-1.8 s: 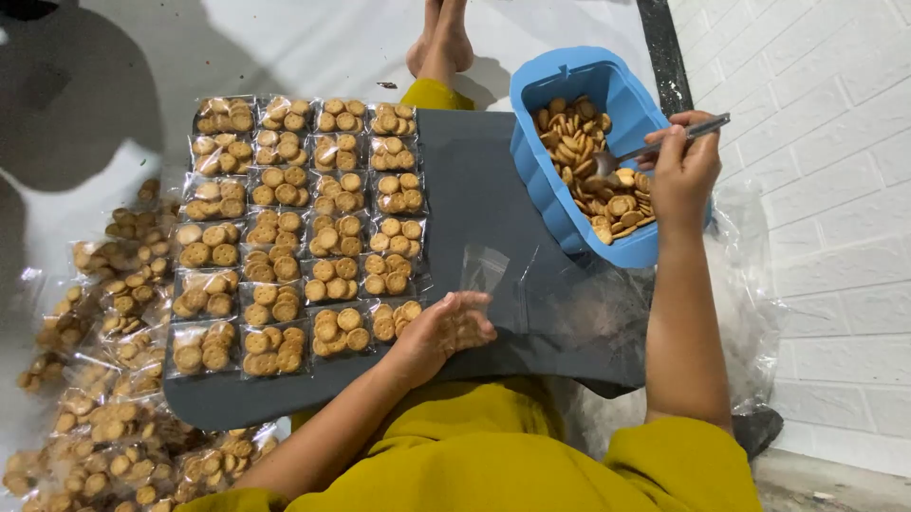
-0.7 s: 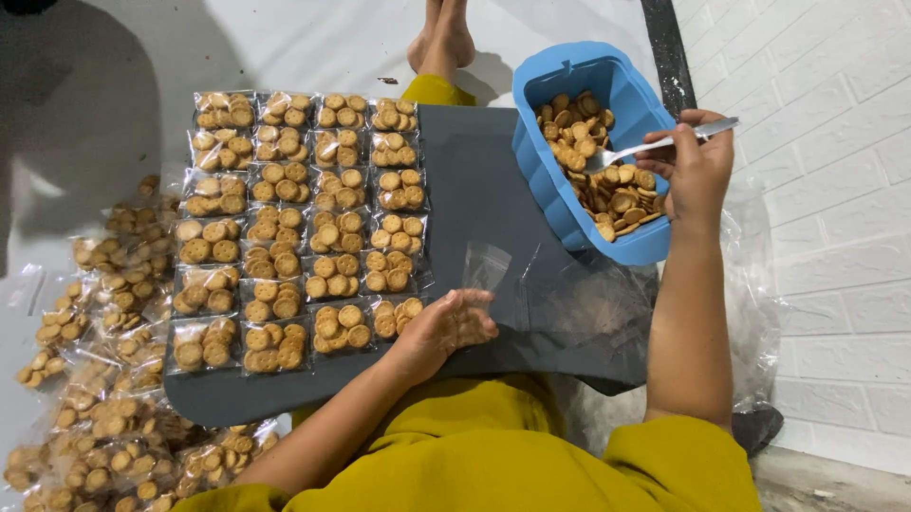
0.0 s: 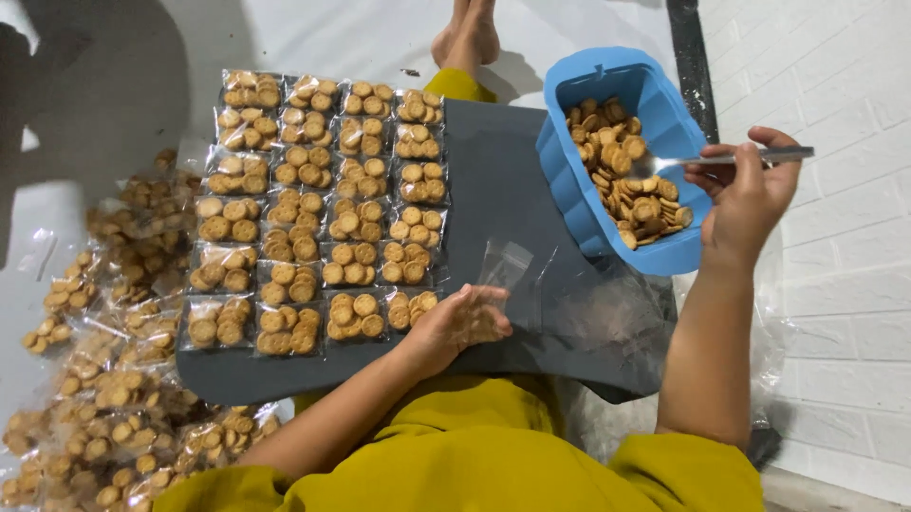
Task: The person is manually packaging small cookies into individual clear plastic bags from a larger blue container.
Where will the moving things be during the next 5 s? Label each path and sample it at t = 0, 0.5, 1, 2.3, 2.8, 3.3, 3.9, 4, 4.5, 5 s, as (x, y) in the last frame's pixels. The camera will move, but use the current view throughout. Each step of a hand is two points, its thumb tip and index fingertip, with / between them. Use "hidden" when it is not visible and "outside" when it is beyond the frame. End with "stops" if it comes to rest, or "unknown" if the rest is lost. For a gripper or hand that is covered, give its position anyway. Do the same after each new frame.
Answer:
metal spoon: (709, 161) (606, 228) hidden hidden (666, 207) (670, 217) (693, 221) (695, 224) (648, 192) (672, 202)
small clear plastic bag with cookies: (497, 277) (493, 280) (504, 293) (543, 275) (532, 288) (522, 290) (526, 279) (526, 278) (528, 280) (540, 279)
left hand: (467, 287)/(505, 296) (463, 283)/(505, 291) (475, 285)/(519, 301) (508, 321)/(524, 287) (493, 320)/(510, 295) (485, 321)/(502, 296) (486, 309)/(499, 285) (487, 309)/(500, 285) (487, 310)/(499, 284) (498, 312)/(515, 291)
right hand: (746, 144)/(761, 129) (640, 208)/(646, 188) (579, 309)/(574, 285) unknown

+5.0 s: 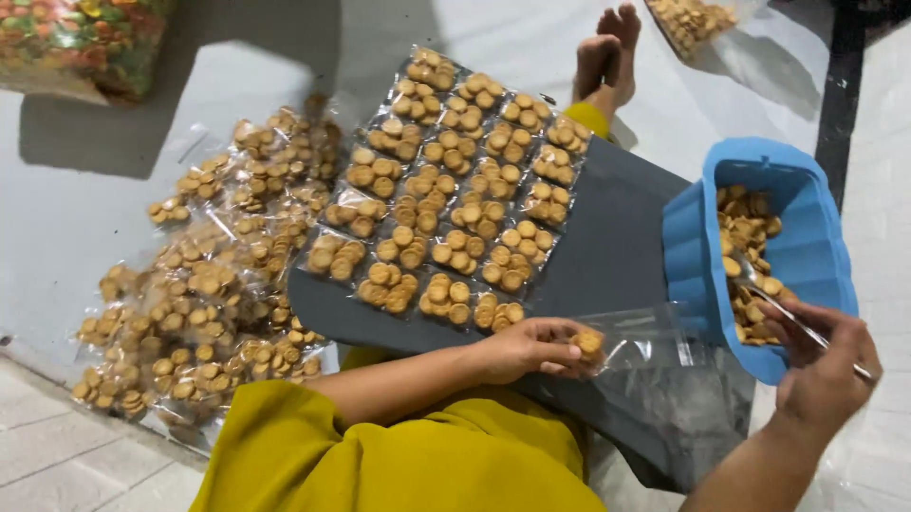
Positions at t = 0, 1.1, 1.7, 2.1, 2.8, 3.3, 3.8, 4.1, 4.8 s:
metal spoon: (797, 321) (755, 401) (737, 490) (725, 472) (706, 443) (823, 327) (763, 327) (767, 333) (813, 359)
small clear plastic bag with cookies: (629, 340) (608, 333) (585, 317) (587, 328) (593, 349) (593, 347) (599, 352) (602, 350) (592, 336)
left hand: (576, 354)/(595, 341) (564, 352)/(584, 333) (554, 333)/(565, 307) (559, 340)/(569, 323) (559, 362)/(579, 336) (561, 364)/(581, 343) (568, 366)/(592, 343) (570, 371)/(594, 347) (564, 357)/(582, 337)
right hand: (848, 316)/(808, 312) (829, 431)/(776, 408) (777, 500)/(758, 493) (600, 355)/(609, 339) (830, 485)/(753, 404) (826, 356)/(828, 345) (793, 341)/(767, 344) (846, 353)/(797, 354) (876, 389)/(858, 387)

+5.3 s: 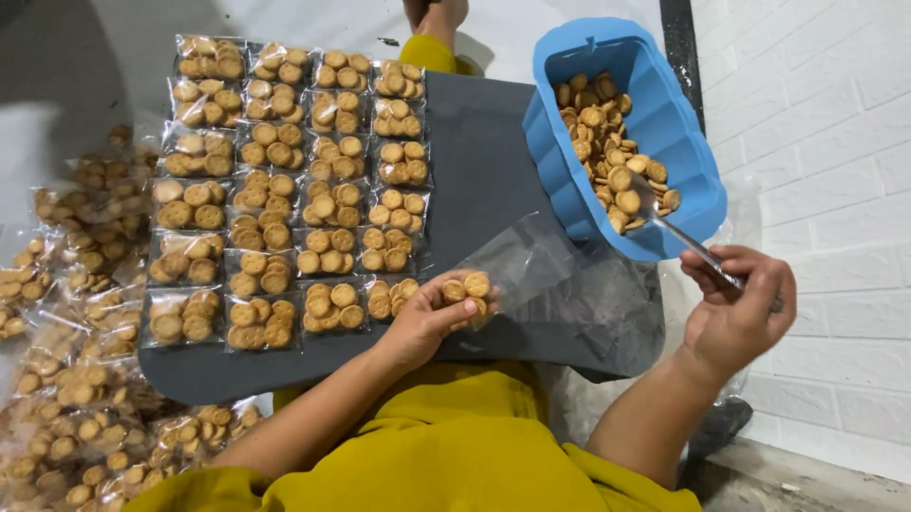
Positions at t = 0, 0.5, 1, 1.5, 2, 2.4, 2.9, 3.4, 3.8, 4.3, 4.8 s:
metal spoon: (690, 243) (640, 289) (639, 295) (644, 196) (628, 185) (632, 193) (641, 196) (671, 259) (651, 283) (655, 219) (640, 202)
small clear plastic bag with cookies: (498, 276) (495, 277) (502, 275) (497, 297) (504, 299) (502, 298) (499, 291) (495, 281) (487, 274) (468, 270) (470, 285)
left hand: (472, 309)/(481, 281) (471, 312)/(482, 282) (473, 311)/(484, 280) (477, 326)/(484, 285) (478, 330)/(485, 291) (480, 328)/(484, 289) (478, 323)/(481, 283) (470, 314)/(482, 283) (463, 314)/(473, 274) (445, 292)/(458, 265) (465, 298)/(463, 268)
right hand: (773, 264)/(738, 269) (716, 296)/(680, 306) (710, 326)/(680, 336) (687, 201)/(663, 216) (670, 187)/(643, 206) (679, 185)/(649, 205) (714, 192)/(685, 218) (774, 272)/(742, 283) (731, 313)/(693, 318) (687, 247)/(705, 236) (485, 302)/(485, 282)

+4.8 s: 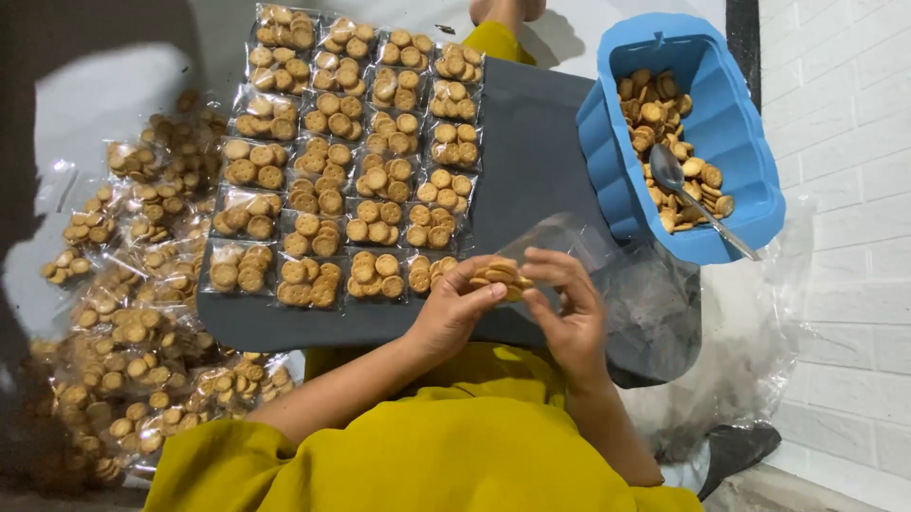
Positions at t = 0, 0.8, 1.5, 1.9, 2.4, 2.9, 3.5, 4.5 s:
small clear plastic bag with cookies: (510, 273) (510, 296) (518, 298) (495, 255) (528, 243) (513, 263) (320, 199) (516, 85)
left hand: (503, 287)/(504, 256) (507, 282)/(511, 272) (504, 306)/(504, 251) (486, 279)/(481, 236) (506, 304)/(515, 256) (487, 285)/(486, 231) (309, 227)/(280, 164) (515, 86)/(509, 60)
right hand: (524, 292)/(526, 272) (531, 290)/(528, 276) (550, 285)/(542, 303) (568, 287)/(552, 274) (532, 270)/(551, 251) (530, 287)/(534, 251) (524, 270)/(530, 237) (490, 291)/(490, 261)

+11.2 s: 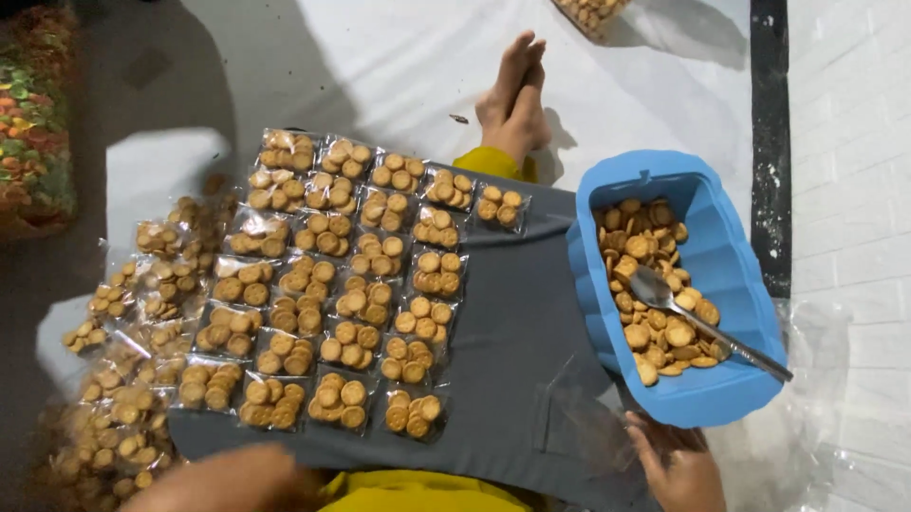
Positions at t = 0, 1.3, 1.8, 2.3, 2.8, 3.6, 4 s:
small empty clear plastic bag: (576, 415) (476, 406) (459, 359) (485, 390) (488, 399) (469, 439) (469, 434)
left hand: outside (448, 473)/(459, 384) (424, 399)/(425, 338) (442, 429)/(452, 388) (421, 414)/(423, 411) (436, 479)/(478, 412) (457, 491)/(481, 415)
right hand: (633, 438)/(634, 437) (495, 448)/(513, 405) (497, 445)/(529, 391) (471, 445)/(472, 415) (466, 461)/(476, 413) (462, 503)/(441, 480) (478, 491)/(469, 460)

